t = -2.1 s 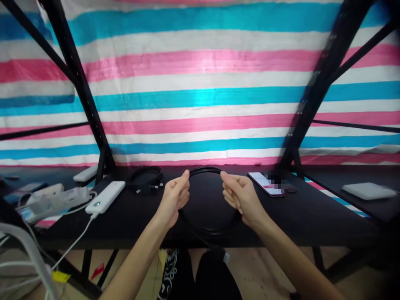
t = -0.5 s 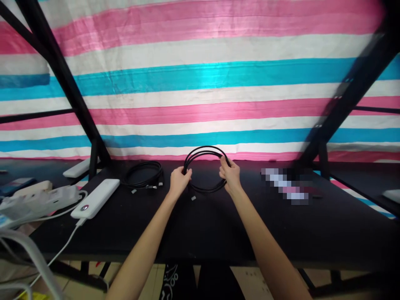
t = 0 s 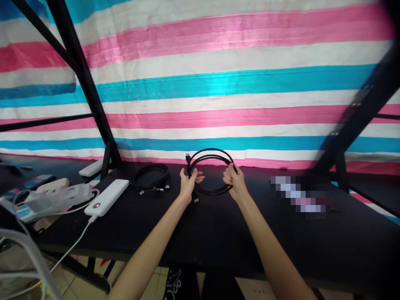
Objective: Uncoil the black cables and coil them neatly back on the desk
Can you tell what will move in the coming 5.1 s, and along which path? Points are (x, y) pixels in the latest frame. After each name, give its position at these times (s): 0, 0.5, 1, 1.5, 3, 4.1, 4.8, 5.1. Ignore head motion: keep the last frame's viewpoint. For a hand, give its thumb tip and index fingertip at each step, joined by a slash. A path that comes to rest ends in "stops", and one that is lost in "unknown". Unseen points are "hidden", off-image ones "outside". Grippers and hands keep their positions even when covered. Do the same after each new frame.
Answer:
black cable: (211, 172) (208, 177) (210, 186) (208, 191) (207, 192) (212, 199) (213, 183) (214, 180)
left hand: (198, 167)/(192, 167) (200, 166)/(199, 170) (201, 171)/(194, 163) (201, 174)/(203, 167) (203, 172)/(201, 179) (209, 176)/(205, 182) (203, 180)/(199, 173) (199, 174)/(197, 179)
right hand: (229, 163)/(230, 171) (219, 166)/(226, 158) (219, 168)/(216, 167) (214, 172)/(211, 167) (212, 172)/(209, 172) (214, 177)/(210, 178) (223, 167)/(222, 173) (226, 165)/(226, 169)

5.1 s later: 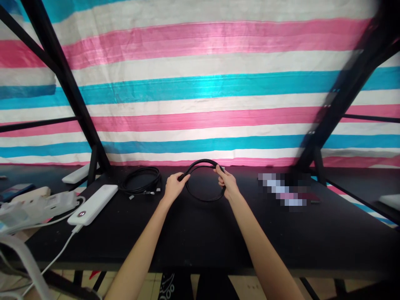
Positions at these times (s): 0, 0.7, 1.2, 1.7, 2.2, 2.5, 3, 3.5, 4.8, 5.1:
black cable: (204, 180) (204, 174) (202, 176) (202, 178) (202, 184) (200, 194) (201, 195) (200, 197) (195, 180) (201, 180)
left hand: (189, 175)/(188, 180) (191, 170)/(191, 171) (180, 163)/(184, 172) (181, 168)/(187, 169) (174, 164)/(194, 174) (194, 177)/(198, 183) (196, 181)/(189, 182) (192, 181)/(192, 175) (185, 172)/(182, 180) (195, 185)/(190, 183)
right hand: (215, 165)/(215, 169) (222, 162)/(219, 167) (217, 162)/(215, 164) (213, 165)/(211, 164) (211, 167)/(211, 173) (202, 175)/(204, 179) (201, 174)/(206, 179) (200, 180)/(204, 172) (204, 174)/(204, 178) (211, 174)/(211, 176)

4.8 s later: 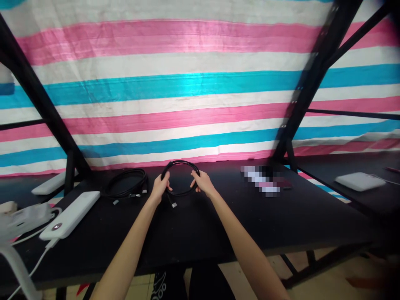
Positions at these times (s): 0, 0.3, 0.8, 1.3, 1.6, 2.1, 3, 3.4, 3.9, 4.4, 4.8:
black cable: (181, 178) (186, 177) (189, 179) (188, 180) (189, 178) (190, 176) (181, 173) stops
black cable: (127, 183) (127, 183) (127, 183) (127, 183) (127, 183) (127, 183) (127, 183) (124, 178) (108, 173) (123, 173) (128, 183)
left hand: (171, 171)/(168, 179) (181, 182)/(177, 182) (179, 181)/(179, 185) (179, 184)/(180, 187) (183, 184)/(183, 191) (172, 177)/(176, 178) (148, 180)/(141, 174) (141, 176)/(137, 175) (122, 171)/(121, 169) (139, 172)/(138, 171) (154, 184)/(145, 178)
right hand: (190, 172)/(190, 175) (196, 171)/(197, 173) (201, 174)/(203, 171) (201, 176)/(204, 173) (199, 174)/(201, 171) (184, 189)/(181, 182) (191, 182)/(187, 180) stops

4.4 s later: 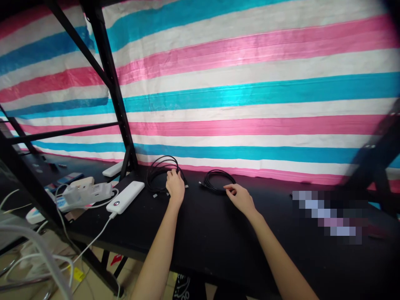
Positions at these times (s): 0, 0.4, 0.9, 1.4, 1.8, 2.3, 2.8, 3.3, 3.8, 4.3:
black cable: (166, 172) (168, 181) (167, 181) (167, 180) (166, 176) (187, 165) (212, 171) (222, 178) (213, 177) (206, 175)
left hand: (178, 173)/(176, 172) (188, 187)/(181, 180) (185, 186)/(179, 182) (186, 186)/(180, 182) (178, 178)/(178, 175) (203, 180)/(201, 171) (222, 191)/(221, 179) (215, 184)/(218, 185) (176, 168)/(181, 172) (162, 170)/(168, 171)
right hand: (229, 191)/(225, 189) (229, 191)/(224, 189) (229, 192)/(224, 189) (228, 192)/(224, 190) (229, 192)/(224, 189) (224, 181)/(219, 181) (219, 180)/(214, 179) (230, 176)/(219, 182) (234, 176)/(229, 176) (251, 171)/(246, 175)

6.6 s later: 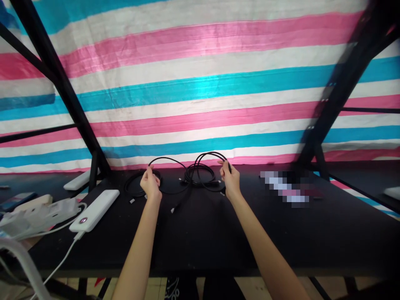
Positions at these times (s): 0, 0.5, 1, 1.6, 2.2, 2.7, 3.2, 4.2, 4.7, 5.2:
black cable: (191, 173) (193, 169) (193, 167) (196, 162) (188, 168) (189, 170) (185, 172) (198, 166) (196, 169) (205, 171)
left hand: (149, 164)/(154, 167) (129, 170)/(138, 177) (133, 168)/(139, 180) (117, 181)/(127, 181) (126, 167)/(137, 172) (139, 165)/(149, 169) (129, 168)/(140, 175) (195, 190)/(186, 201) (192, 184)/(191, 190) (186, 174)/(186, 178)
right hand: (225, 160)/(217, 162) (254, 158)/(243, 162) (246, 157)/(237, 161) (285, 170)/(270, 167) (239, 155)/(231, 158) (208, 170)/(202, 166) (217, 164)/(211, 162) (212, 170)/(209, 165) (202, 181)/(200, 171) (221, 161)/(220, 164)

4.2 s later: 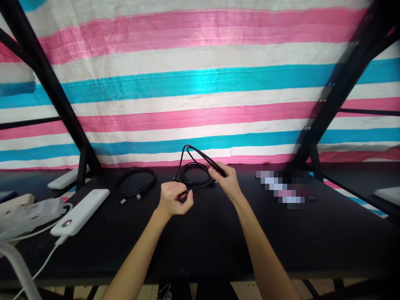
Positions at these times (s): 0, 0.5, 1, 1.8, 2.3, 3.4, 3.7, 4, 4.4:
black cable: (194, 166) (192, 168) (201, 171) (199, 167) (200, 167) (198, 171) (197, 166) (187, 173) (196, 218)
left hand: (190, 192)/(180, 203) (186, 185)/(186, 191) (181, 174)/(181, 178) (176, 173)/(182, 168) (160, 161)/(174, 160) (164, 162)/(168, 169) (153, 172)/(151, 184) (90, 195)/(81, 211) (19, 220)/(25, 239)
right hand: (209, 169)/(205, 165) (197, 182)/(196, 171) (218, 160)/(216, 163) (211, 164)/(207, 165) (238, 154)/(230, 158) (210, 163)/(204, 170) (231, 156)/(217, 159) (253, 156)/(237, 160) (380, 155)/(355, 166)

